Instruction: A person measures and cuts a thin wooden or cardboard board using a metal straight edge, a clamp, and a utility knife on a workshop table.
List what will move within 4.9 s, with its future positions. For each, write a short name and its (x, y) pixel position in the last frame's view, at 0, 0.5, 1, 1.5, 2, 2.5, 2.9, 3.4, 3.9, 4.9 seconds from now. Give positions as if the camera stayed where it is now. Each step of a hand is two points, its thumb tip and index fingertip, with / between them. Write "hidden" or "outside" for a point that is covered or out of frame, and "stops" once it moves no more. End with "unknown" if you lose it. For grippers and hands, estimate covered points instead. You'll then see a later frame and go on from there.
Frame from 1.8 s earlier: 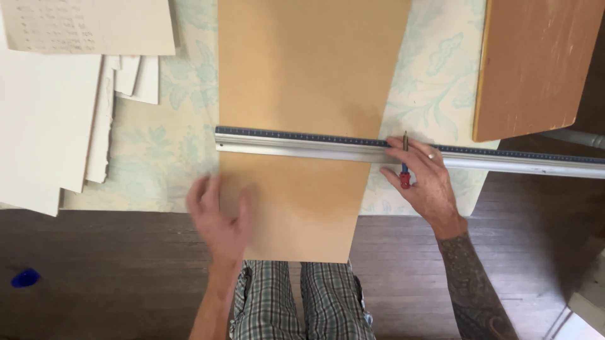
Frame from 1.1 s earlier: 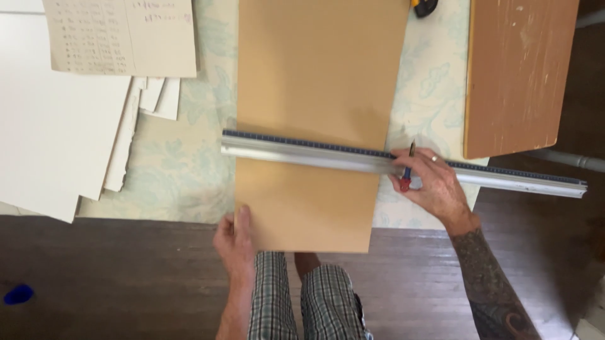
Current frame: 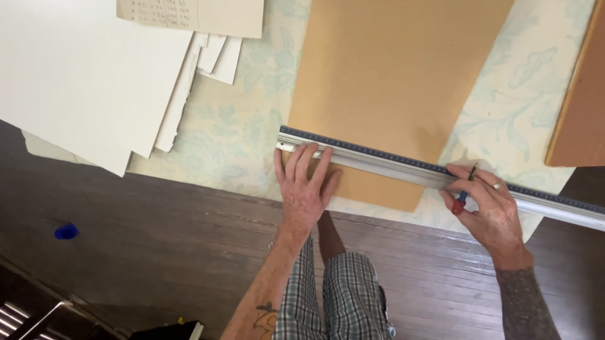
metal straight edge: (463, 183) (458, 182) (458, 183) (460, 183) (450, 195) (440, 206) (439, 206) (468, 213) (466, 212) (443, 209)
short pencil with red cap: (465, 191) (469, 190) (469, 191) (469, 192) (462, 206) (458, 215) (458, 214) (460, 209) (436, 208) (433, 211)
left hand: (339, 166)/(329, 149) (340, 161)/(333, 150) (339, 159)/(334, 150) (339, 161)/(334, 150) (337, 189)/(326, 170) (334, 193)/(327, 177) (335, 191)/(325, 180) (340, 192)/(335, 179) (340, 191)/(335, 178) (339, 191)/(328, 181)
right hand: (446, 188)/(452, 190) (445, 189)/(455, 190) (446, 190)/(456, 191) (448, 189)/(455, 190) (440, 201)/(450, 207) (436, 212)/(447, 215) (435, 213)/(444, 214) (428, 212)/(445, 208) (410, 205)/(424, 208) (403, 210)/(420, 209)

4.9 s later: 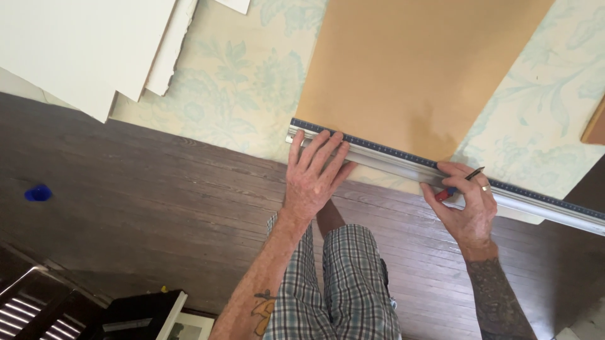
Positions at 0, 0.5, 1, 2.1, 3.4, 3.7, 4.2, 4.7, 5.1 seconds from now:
metal straight edge: (473, 183) (473, 183) (479, 186) (476, 185) (508, 190) stops
short pencil with red cap: (458, 185) (458, 184) (458, 183) (457, 183) (460, 169) stops
left hand: (356, 159)/(348, 146) (356, 158)/(347, 146) (356, 162)/(350, 145) (330, 160)/(345, 149) stops
right hand: (423, 184)/(444, 183) (424, 182)/(446, 183) (425, 181)/(445, 179) (424, 183)/(443, 179) (433, 159)/(437, 155) stops

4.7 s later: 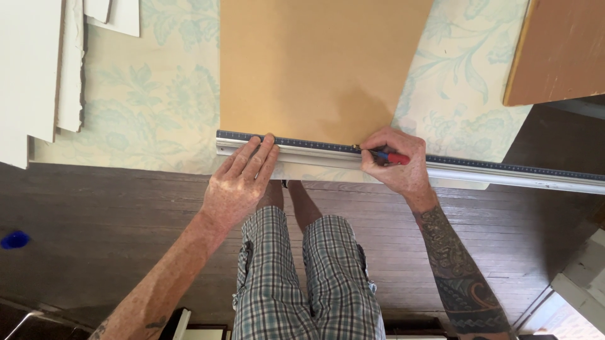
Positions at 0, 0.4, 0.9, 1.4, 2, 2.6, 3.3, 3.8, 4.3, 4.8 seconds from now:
metal straight edge: (430, 166) (433, 167) (431, 170) (441, 172) (431, 170) (429, 168) (432, 167) (435, 175) (436, 204) (3, 101)
short pencil with red cap: (385, 155) (384, 155) (382, 156) (384, 157) (386, 157) (385, 156) (386, 154) (506, 192) (501, 207) (250, 190)
left hand: (264, 164)/(277, 152) (264, 164)/(277, 151) (264, 165)/(275, 153) (265, 167)/(277, 154) (265, 167)/(278, 154) (264, 166)/(277, 153) (264, 165)/(277, 152) (242, 183)/(280, 145) (266, 183)/(253, 158) (123, 110)/(83, 104)
right hand: (359, 149)/(361, 147) (359, 149)/(360, 146) (355, 153)/(360, 147) (356, 153)/(360, 148) (360, 151)/(363, 147) (358, 151)/(362, 147) (357, 149)/(361, 146) (475, 185)/(493, 167) (469, 211)/(482, 194) (223, 217)/(223, 172)

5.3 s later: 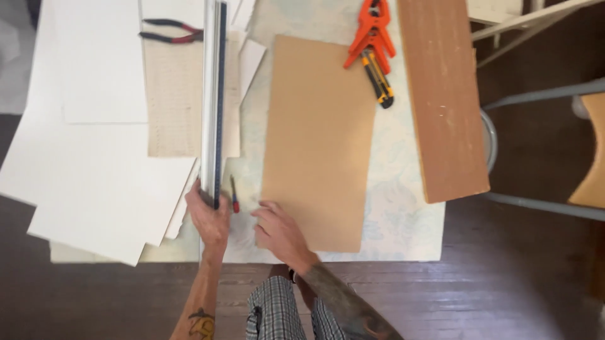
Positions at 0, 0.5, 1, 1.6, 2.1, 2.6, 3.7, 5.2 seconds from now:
thin tan board: (319, 144) (319, 144) (319, 144) (319, 144) (319, 144) (319, 144) (319, 144) (306, 196)
metal straight edge: (212, 151) (229, 156) (237, 158) stops
brown wooden plank: (441, 83) (442, 86) (432, 85) (446, 148) (433, 134) (428, 136) (447, 120) (476, 58)
left hand: (220, 195)/(198, 179) (228, 191)/(203, 182) (358, 194)/(351, 189) (386, 187)/(389, 206) (322, 204)/(302, 201) (295, 209)/(265, 194) (426, 196)/(408, 173) unknown
right hand: (257, 227)/(252, 214) (493, 161)/(506, 161) (480, 131)/(470, 156) (449, 242)/(436, 260) (442, 224)/(438, 237) (442, 222)/(436, 228) (442, 200)/(441, 211) (382, 264)/(385, 249)

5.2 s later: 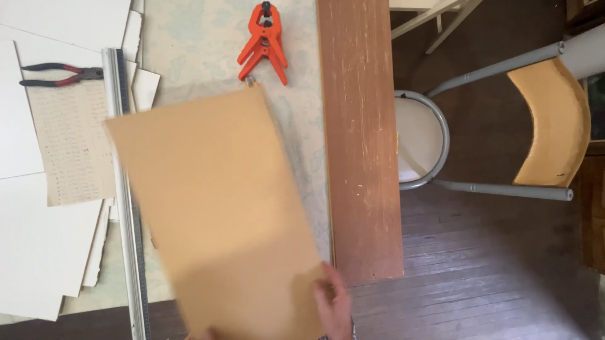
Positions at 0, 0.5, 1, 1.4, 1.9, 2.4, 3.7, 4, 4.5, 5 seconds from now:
thin tan board: (227, 222) (340, 163) (348, 177) (352, 168) (361, 165) (369, 149) (367, 171) (365, 167) (364, 173) (362, 162)
right hand: (319, 280)/(325, 262) (388, 224)/(389, 214) (395, 236)/(397, 227) (397, 229)/(399, 217) (404, 223)/(408, 216) (404, 230)/(408, 221) (399, 240)/(399, 234) (399, 241)/(398, 232) (403, 244)/(404, 235) (403, 238)/(405, 230)

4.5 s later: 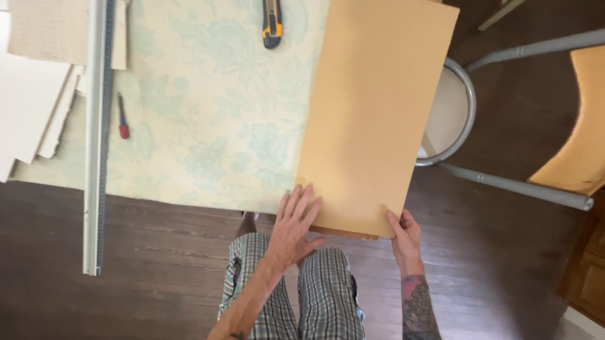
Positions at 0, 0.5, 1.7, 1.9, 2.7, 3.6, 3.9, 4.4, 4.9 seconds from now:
thin tan board: (371, 118) (372, 105) (381, 96) stops
metal straight edge: (97, 104) (97, 104) (72, 115) (142, 108) (361, 122) (394, 99) (390, 105) (391, 105) (393, 96)
left hand: (323, 238)/(322, 198) (304, 217)/(303, 184) (76, 245)/(53, 245) (26, 240)/(39, 234) (368, 15)/outside (368, 168)/(369, 132) (373, 187)/(383, 146) (377, 180)/(388, 142) (376, 183)/(384, 140)
right hand: (388, 213)/(392, 205) (390, 207)/(395, 200) (417, 220)/(427, 205) (427, 220)/(478, 198) (361, 283)/(365, 281) (356, 253)/(381, 236) (355, 249)/(365, 232) (360, 244)/(370, 226) (361, 243)/(374, 221)

